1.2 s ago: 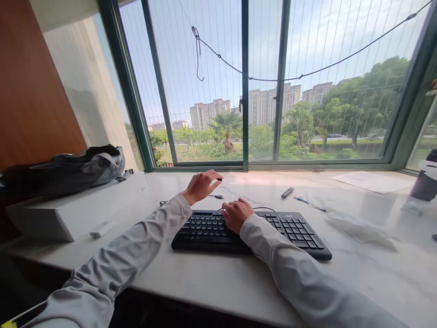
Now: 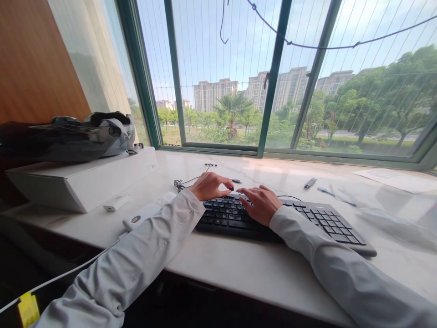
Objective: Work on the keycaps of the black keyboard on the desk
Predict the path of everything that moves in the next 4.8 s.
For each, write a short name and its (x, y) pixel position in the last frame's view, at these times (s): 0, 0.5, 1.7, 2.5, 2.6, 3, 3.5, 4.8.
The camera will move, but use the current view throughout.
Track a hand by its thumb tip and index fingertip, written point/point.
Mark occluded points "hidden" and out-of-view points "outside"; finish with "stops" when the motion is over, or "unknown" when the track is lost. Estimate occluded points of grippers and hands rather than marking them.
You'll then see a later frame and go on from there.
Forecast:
small black keycap: (231, 189) (231, 197) (232, 199) (232, 201) (233, 200) hidden hidden hidden
left hand: (230, 191)/(233, 187) (231, 197)/(234, 196) (229, 197)/(232, 196) (232, 198)/(230, 199) (232, 198)/(230, 199) (229, 189)/(226, 192) (225, 182)/(221, 183) (226, 183)/(221, 185)
right hand: (240, 198)/(238, 192) (240, 200)/(238, 196) (237, 202)/(236, 201) (235, 202)/(238, 207) (235, 202)/(238, 207) (234, 202)/(233, 199) (234, 203)/(232, 197) (238, 197)/(243, 204)

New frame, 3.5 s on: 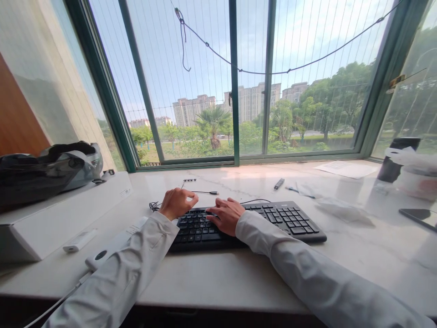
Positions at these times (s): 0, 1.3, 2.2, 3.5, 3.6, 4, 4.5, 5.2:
left hand: (198, 196)/(196, 198) (199, 198)/(196, 199) (198, 197)/(196, 200) (197, 198)/(194, 200) (196, 197)/(194, 199) (191, 193)/(189, 195) (184, 200)/(181, 202) (186, 206)/(183, 209)
right hand: (205, 216)/(206, 210) (209, 210)/(217, 215) (210, 209)/(216, 212) (209, 216)/(208, 210) (210, 216)/(208, 211) (210, 213)/(214, 214) (217, 207)/(217, 206) (218, 207)/(218, 208)

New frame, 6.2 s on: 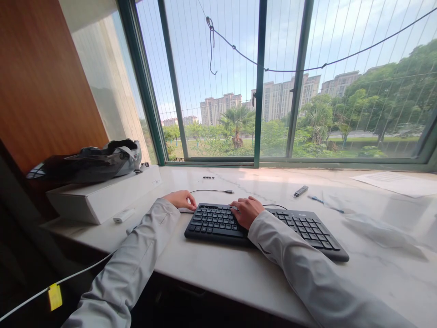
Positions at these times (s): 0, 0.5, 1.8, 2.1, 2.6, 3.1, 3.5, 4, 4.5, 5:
small black keycap: (213, 178) (213, 178) (213, 178) (213, 178) (216, 177) (220, 176) (223, 175) (212, 196) (214, 206) (216, 204)
left hand: (196, 210)/(195, 209) (203, 195)/(200, 193) (194, 215)/(196, 211) (196, 198)/(196, 196) (213, 178)/(214, 175) (217, 174)/(217, 175) (225, 176)/(225, 176) (211, 199)/(213, 197) (214, 209)/(217, 204) (215, 207)/(218, 202)
right hand: (231, 208)/(231, 207) (232, 207)/(232, 207) (233, 208)/(233, 208) (233, 208)/(233, 208) (236, 203)/(237, 207) (238, 203)/(240, 207) (239, 202)/(240, 204) (238, 202)/(239, 201) (228, 203)/(229, 203) (219, 205)/(222, 203)

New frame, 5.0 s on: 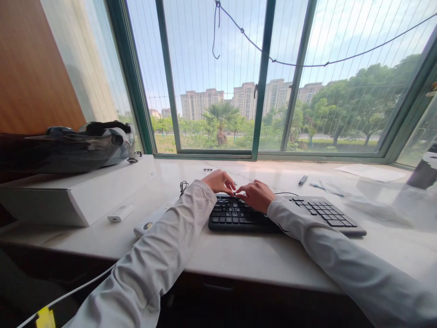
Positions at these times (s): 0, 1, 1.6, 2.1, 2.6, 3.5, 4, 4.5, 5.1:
right hand: (237, 195)/(237, 193) (235, 195)/(234, 196) (234, 196)/(233, 195) (236, 196)/(235, 197) (234, 195)/(235, 195) (235, 195)/(234, 195) (236, 198)/(238, 201) stops

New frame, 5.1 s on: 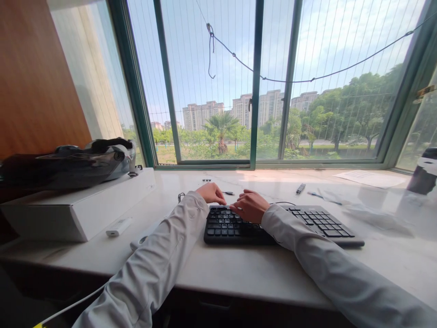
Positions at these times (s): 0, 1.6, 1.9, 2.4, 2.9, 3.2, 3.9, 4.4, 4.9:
small black keycap: (210, 180) hidden hidden hidden (226, 182) (232, 194) (235, 193) (235, 193) (234, 198)
right hand: (231, 207)/(237, 211) (239, 204)/(238, 204) (241, 203)/(240, 203) (247, 194)/(245, 195) (249, 194)/(244, 192) (244, 197)/(239, 192) (238, 196)/(238, 191) (240, 194)/(239, 192) (236, 200)/(238, 196)

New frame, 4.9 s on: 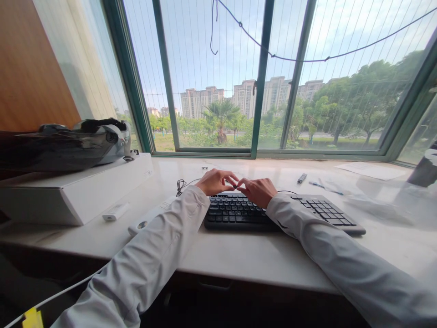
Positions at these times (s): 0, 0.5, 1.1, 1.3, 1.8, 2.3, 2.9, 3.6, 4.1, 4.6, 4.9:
small black keycap: (236, 186) (224, 195) (224, 196) (224, 195) (224, 196) hidden hidden hidden hidden hidden hidden
left hand: (235, 190)/(239, 182) (223, 197)/(229, 192) (223, 198)/(229, 193) (223, 198)/(228, 193) (226, 198)/(227, 192) (225, 197)/(222, 192) (225, 198)/(222, 189) (227, 200)/(219, 190) unknown
right hand: (238, 188)/(239, 184) (235, 194)/(233, 188) (236, 197)/(229, 193) (235, 197)/(229, 193) (236, 197)/(227, 193) (231, 199)/(227, 196) (227, 196)/(235, 202) (227, 197)/(235, 202) (228, 197)/(233, 201) (232, 194)/(230, 192) (234, 197)/(227, 193)

